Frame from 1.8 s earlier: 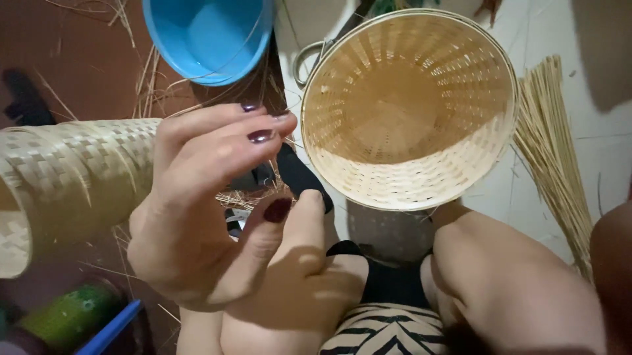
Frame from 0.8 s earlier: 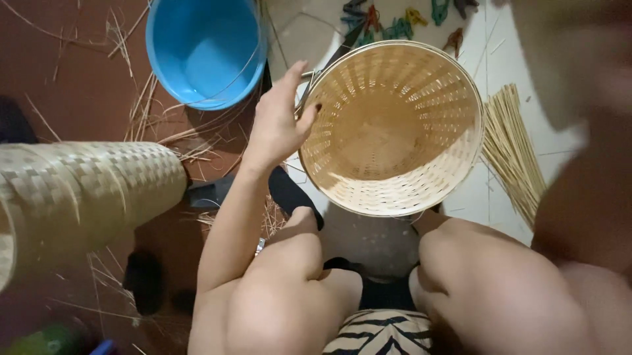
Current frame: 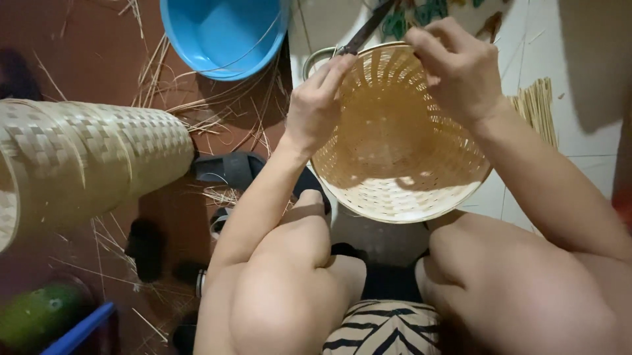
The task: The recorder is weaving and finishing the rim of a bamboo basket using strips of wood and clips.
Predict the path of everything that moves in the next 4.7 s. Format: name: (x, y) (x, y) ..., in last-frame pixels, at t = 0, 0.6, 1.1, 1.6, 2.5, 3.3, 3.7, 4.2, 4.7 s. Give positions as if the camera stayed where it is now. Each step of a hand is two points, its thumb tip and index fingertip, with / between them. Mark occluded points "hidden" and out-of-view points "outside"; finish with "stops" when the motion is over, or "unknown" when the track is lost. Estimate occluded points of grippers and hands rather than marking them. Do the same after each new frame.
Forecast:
round woven bamboo basket: (398, 134) (394, 160) (383, 165) (375, 164) (385, 143) (441, 161) (434, 162) (427, 159) (378, 166)
left hand: (340, 77)/(349, 54) (342, 90)/(359, 74) (342, 99)/(357, 87) (345, 102)/(365, 98) (328, 109)/(347, 90) (334, 116)/(363, 83) (334, 119)/(362, 87) (335, 111)/(356, 75) (310, 122)/(322, 87)
right hand: (424, 49)/(414, 42) (410, 79)/(404, 69) (397, 93)/(388, 86) (400, 93)/(390, 91) (423, 84)/(414, 79) (538, 153)/(553, 137) (501, 68)/(510, 56) (521, 30)/(520, 23) outside

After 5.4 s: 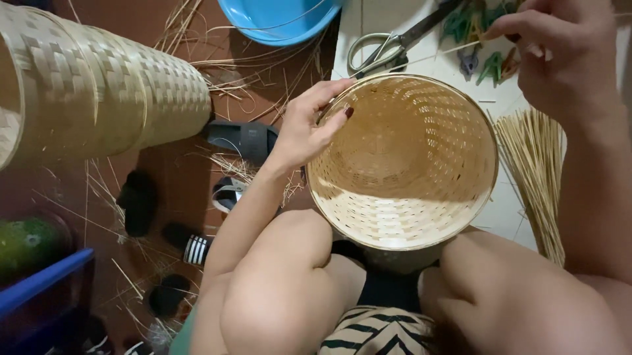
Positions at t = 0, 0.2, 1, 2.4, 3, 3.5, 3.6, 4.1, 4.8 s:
round woven bamboo basket: (401, 162) (396, 158) (400, 141) (417, 149) (417, 148) (417, 149) (416, 150) (415, 153) (407, 137)
thin bamboo strip: (484, 40) (502, 7) (464, 51) (451, 91) (463, 84) (456, 76) (454, 77) (450, 82) (428, 43)
left hand: (344, 113)/(350, 80) (336, 105)/(343, 72) (306, 125)/(312, 76) (343, 93)/(364, 72) (345, 102)/(360, 76) (325, 112)/(359, 74) (326, 113)/(360, 77) (353, 101)/(363, 70) (322, 102)/(340, 62)
right hand: (528, 26)/(502, 36) (544, 36)/(513, 27) (446, 96)/(464, 50) (439, 68)/(439, 76) (445, 90)/(459, 75) (453, 71)/(458, 74) (452, 73)/(457, 76) (475, 70)/(473, 51) (495, 37)/(452, 35)

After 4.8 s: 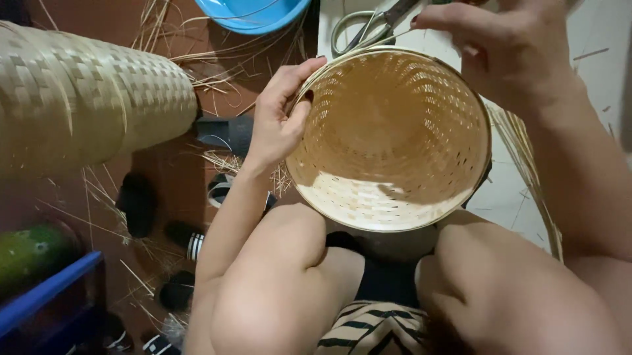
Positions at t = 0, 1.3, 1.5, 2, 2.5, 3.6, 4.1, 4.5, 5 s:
round woven bamboo basket: (388, 139) (383, 142) (384, 140) (379, 151) (400, 165) (352, 240) stops
thin bamboo strip: (407, 32) (389, 45) (385, 45) (260, 96) hidden hidden hidden hidden hidden
left hand: (302, 102)/(316, 59) (308, 82)/(302, 91) (308, 82)/(303, 86) (307, 80)/(317, 57) (347, 79)/(362, 53) outside/(333, 353) outside (309, 338)/(308, 329) (327, 326)/(316, 313)
right hand: (477, 20)/(431, 23) (425, 43)/(385, 51) (420, 32)/(390, 43) (330, 85)/(303, 82) (465, 8)/outside outside outside outside outside

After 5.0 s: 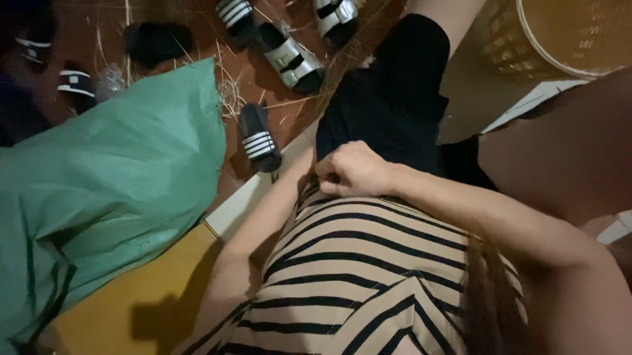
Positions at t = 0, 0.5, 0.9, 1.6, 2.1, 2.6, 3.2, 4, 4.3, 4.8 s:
left hand: (331, 164)/(333, 147) (338, 170)/(348, 157) (312, 187)/(325, 173) (338, 162)/(347, 151) (348, 174)/(357, 150) (443, 167)/(500, 144) (546, 349)/(552, 350) (506, 340)/(504, 328) (574, 349)/(572, 351) (586, 353)/outside
right hand: (323, 186)/(333, 181) (326, 161)/(330, 157) (343, 138)/(355, 105) (360, 107)/(369, 95) (379, 123)/(382, 98) (474, 324)/(490, 310) (426, 309)/(446, 305) (493, 341)/(509, 340) (505, 326)/(539, 321) (475, 319)/(535, 325)

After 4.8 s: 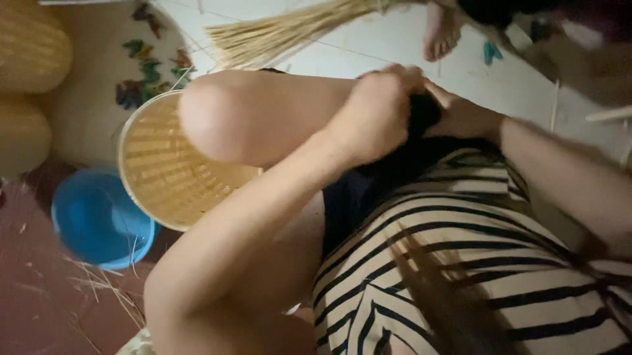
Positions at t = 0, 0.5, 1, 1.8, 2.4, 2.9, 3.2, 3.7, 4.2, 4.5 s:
round woven bamboo basket: (180, 168) (180, 168) (153, 170) (200, 141) (202, 138) (198, 139) (197, 141) (201, 143) stops
thin bamboo strip: hidden hidden hidden (144, 21) (115, 74) (114, 67) (112, 67) (111, 72) (121, 90) (105, 89)
left hand: (396, 114)/(408, 104) (281, 105)/(282, 76) (75, 209)/(76, 205) (111, 157)/(98, 141) (119, 146)/(100, 128) (113, 149)/(95, 129) (113, 150)/(92, 130) (106, 134)/(104, 123) (108, 136)/(117, 134) (105, 142)/(106, 131)
right hand: (427, 138)/(415, 79) (394, 28)/(378, 7) (245, 24)/outside (170, 23)/(156, 22) (143, 50)/(110, 66) (146, 32)/(129, 48) (140, 25)/(121, 45) (144, 39)/(115, 56) (152, 90)/(116, 92) (129, 84)/(105, 92)

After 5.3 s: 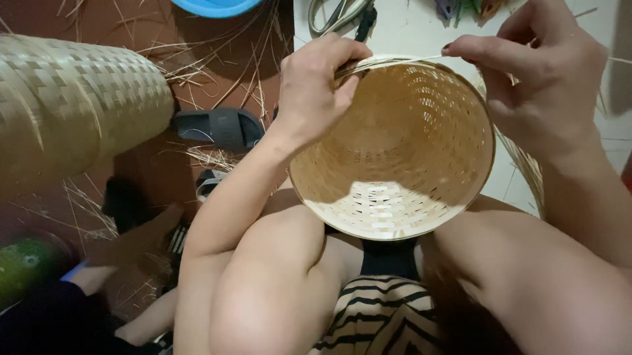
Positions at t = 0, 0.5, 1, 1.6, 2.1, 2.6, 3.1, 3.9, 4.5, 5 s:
thin bamboo strip: (438, 56) (448, 54) (431, 82) (435, 62) (437, 58) (429, 64) (427, 66) (422, 71) (427, 59) (424, 52)
left hand: (357, 74)/(362, 54) (357, 78)/(363, 58) (342, 81)/(362, 61) (354, 78)/(359, 45) (350, 84)/(353, 65) (346, 81)/(350, 62) (351, 76)/(360, 51) (378, 77)/(389, 63) (350, 68)/(372, 56) (332, 70)/(362, 51)
right hand: (473, 59)/(461, 48) (482, 68)/(466, 57) (442, 70)/(442, 71) (432, 82)/(446, 61) (446, 64)/(450, 71) (493, 76)/(463, 55) (493, 75)/(459, 59) (475, 77)/(437, 69) (443, 96)/(437, 75) (473, 66)/(440, 51)

